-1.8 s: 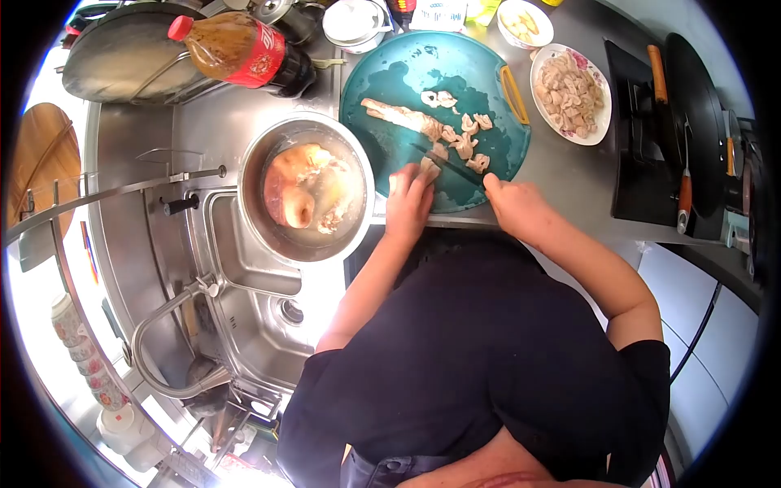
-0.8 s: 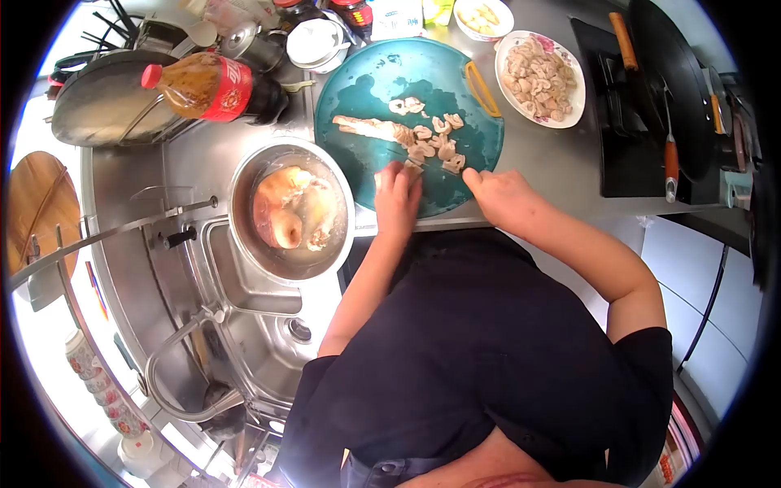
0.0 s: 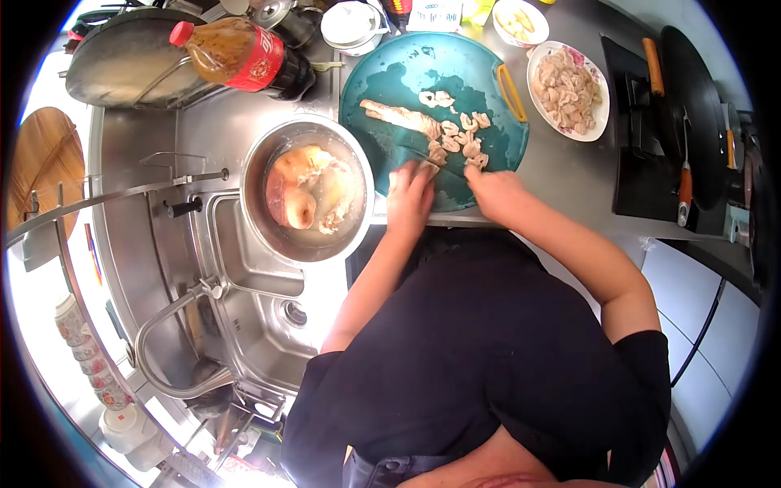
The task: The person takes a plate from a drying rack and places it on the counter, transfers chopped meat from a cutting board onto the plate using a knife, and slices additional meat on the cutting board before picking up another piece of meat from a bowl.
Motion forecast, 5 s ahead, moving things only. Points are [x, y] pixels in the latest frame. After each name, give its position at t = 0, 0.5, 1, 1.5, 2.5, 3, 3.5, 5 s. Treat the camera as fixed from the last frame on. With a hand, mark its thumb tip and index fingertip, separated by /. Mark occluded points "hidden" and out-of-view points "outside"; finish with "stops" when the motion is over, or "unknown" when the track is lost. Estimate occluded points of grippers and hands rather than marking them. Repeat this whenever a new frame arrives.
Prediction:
black kitchen knife: [447, 168] [427, 168] [461, 191] [412, 167] [478, 157] [579, 117] [612, 151] [551, 160]
long strip of pale meat: [402, 117] [402, 117] [402, 117] [402, 117] [402, 117] [402, 117] [402, 117] [424, 124]
short strip of pale meat: [428, 168] [422, 169] [423, 177] [411, 168] hidden hidden hidden hidden
bunch of chopped meat pieces: [463, 139] [463, 139] [463, 139] [463, 139] [457, 133] [569, 81] hidden hidden
small cluster of meat slices: [437, 99] [437, 99] [437, 99] [437, 99] [437, 99] [437, 99] [423, 74] hidden
left hand: [429, 185]/[430, 170] [429, 188]/[431, 178] [423, 192]/[423, 182] [426, 193]/[426, 182] [475, 129]/[465, 111] [576, 90]/[574, 76] [447, 82]/[434, 61] [418, 132]/[417, 117]
right hand: [481, 189]/[478, 179] [459, 190]/[457, 181] [499, 214]/[494, 204] [448, 191]/[445, 179] [480, 169]/[481, 167] [570, 129]/[570, 133] [607, 167]/[606, 171] [558, 186]/[564, 189]

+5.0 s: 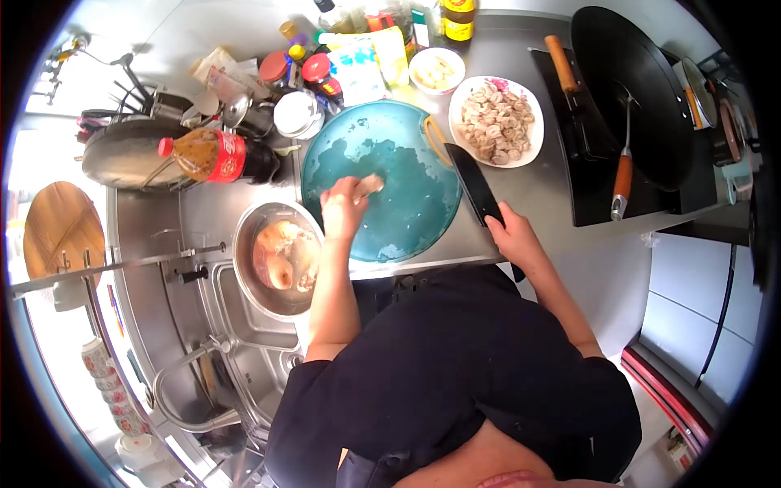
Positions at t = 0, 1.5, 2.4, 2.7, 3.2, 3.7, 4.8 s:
black kitchen knife: [478, 195] [423, 201] [413, 207] [360, 180] [417, 206] [354, 186] [409, 218]
long strip of pale meat: [361, 190] [372, 203] [368, 206] [359, 204] [362, 204] [355, 207] [359, 214]
left hand: [361, 197]/[357, 185] [390, 202]/[389, 190] [387, 205]/[386, 198] [382, 204]/[381, 197] [377, 207]/[376, 199] [378, 213]/[376, 203] [372, 225]/[369, 212]
right hand: [488, 218]/[499, 219] [455, 226]/[450, 215] [446, 230]/[440, 219] [392, 198]/[387, 187] [441, 230]/[446, 220] [386, 203]/[382, 196] [440, 239]/[436, 229]

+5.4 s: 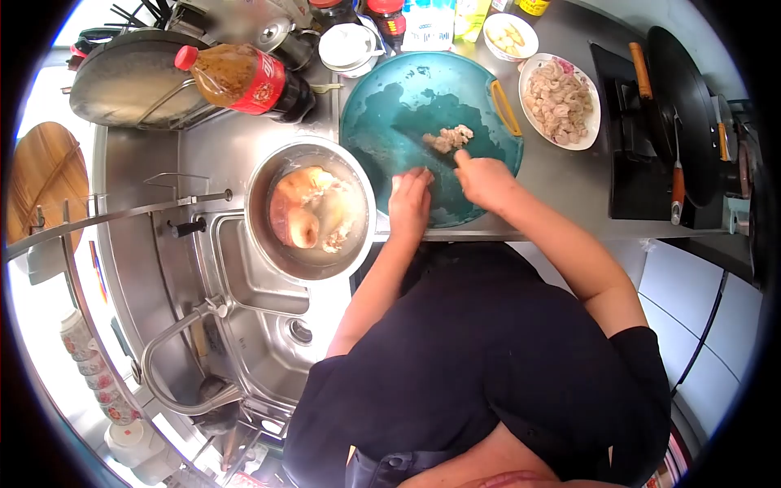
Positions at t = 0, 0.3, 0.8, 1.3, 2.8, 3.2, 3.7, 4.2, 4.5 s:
black kitchen knife: [441, 155] [470, 169] [420, 143] [464, 181] [455, 150] [462, 197] [419, 171] [461, 175] [467, 183]
long strip of pale meat: [420, 173] [440, 161] [437, 165] [434, 169] [440, 157] [426, 180] [423, 179] [429, 164] [426, 167]
left hand: [429, 189]/[432, 173] [443, 173]/[444, 158] [444, 176]/[444, 165] [440, 181]/[440, 172] [442, 170]/[436, 152] [429, 195]/[428, 184] [432, 197]/[433, 189] [434, 177]/[429, 165] [431, 177]/[431, 171]
right hand: [459, 171]/[465, 164] [503, 193]/[500, 182] [451, 162]/[446, 150] [494, 204]/[490, 194] [474, 179]/[483, 175] [487, 217]/[490, 212] [455, 194]/[453, 185] [483, 194]/[492, 188] [502, 209]/[499, 201]

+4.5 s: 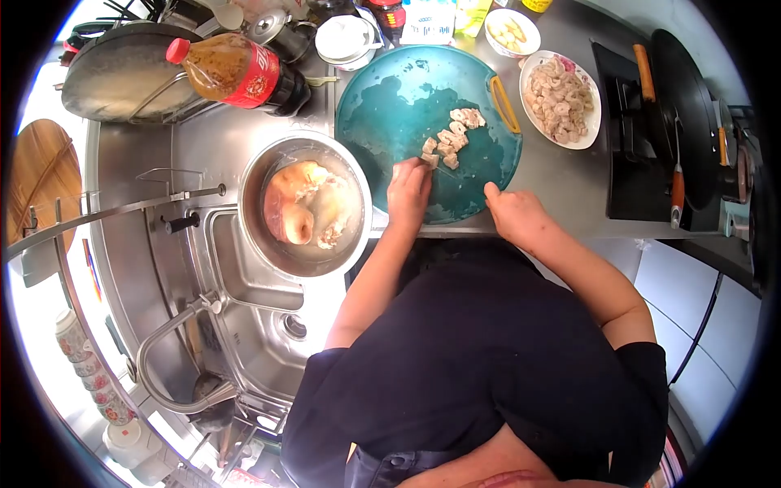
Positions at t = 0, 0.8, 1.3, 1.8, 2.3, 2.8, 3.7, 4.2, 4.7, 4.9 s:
black kitchen knife: [465, 181] [458, 185] [445, 184] [494, 137] [512, 148] [505, 151] [610, 134] [615, 139] [575, 146] [515, 161]
bunch of chopped meat pieces: [454, 135] [454, 135] [454, 135] [454, 135] [499, 128] [492, 137] [589, 92] [573, 96] hidden hidden
left hand: [428, 174]/[428, 167] [419, 177]/[418, 173] [416, 177]/[415, 173] [445, 178]/[423, 144] [477, 137]/[476, 116] [479, 133]/[471, 112] [587, 98]/[585, 87] [578, 122]/[580, 95] [483, 167]/[476, 144] [371, 203]/[352, 193]
right hand: [500, 207]/[497, 199] [480, 207]/[489, 202] [466, 205]/[473, 200] [504, 164]/[512, 160] [512, 170]/[515, 161] [502, 172]/[504, 167] [592, 147]/[590, 144] [602, 157]/[603, 154] [575, 168]/[574, 168] [531, 178]/[535, 175]

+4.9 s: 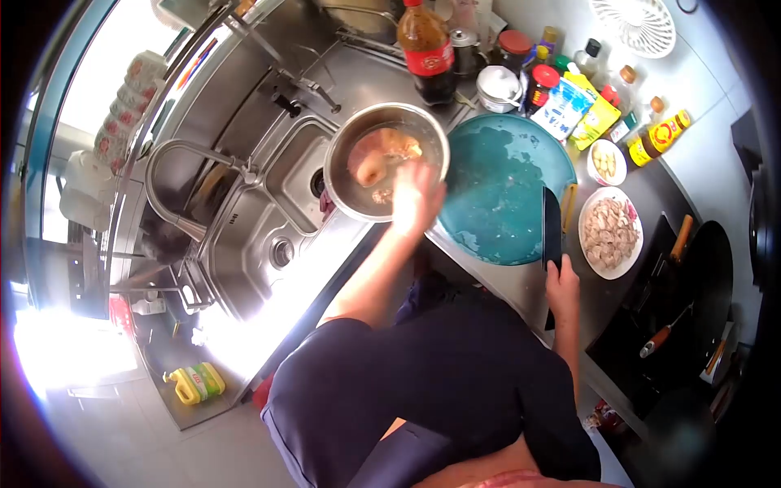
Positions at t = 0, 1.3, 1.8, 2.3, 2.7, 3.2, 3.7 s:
black kitchen knife: [552, 235] [515, 209] [516, 209] [512, 210] [514, 213] [504, 205] [480, 200]
large curled piece of meat: [382, 159] [388, 155] [367, 149] [356, 126] [368, 134] [399, 155] [407, 155]
left hand: [440, 187]/[436, 169] [388, 145]/[396, 129] [366, 144]/[364, 123] [346, 112]/[337, 94] [354, 113]/[348, 101] [366, 139]/[383, 136] [377, 144]/[402, 139]
right hand: [553, 262]/[557, 265] [518, 235]/[526, 232] [522, 237]/[530, 233] [516, 240]/[524, 229] [520, 245]/[527, 231] [510, 240]/[519, 219] [400, 174]/[423, 138]

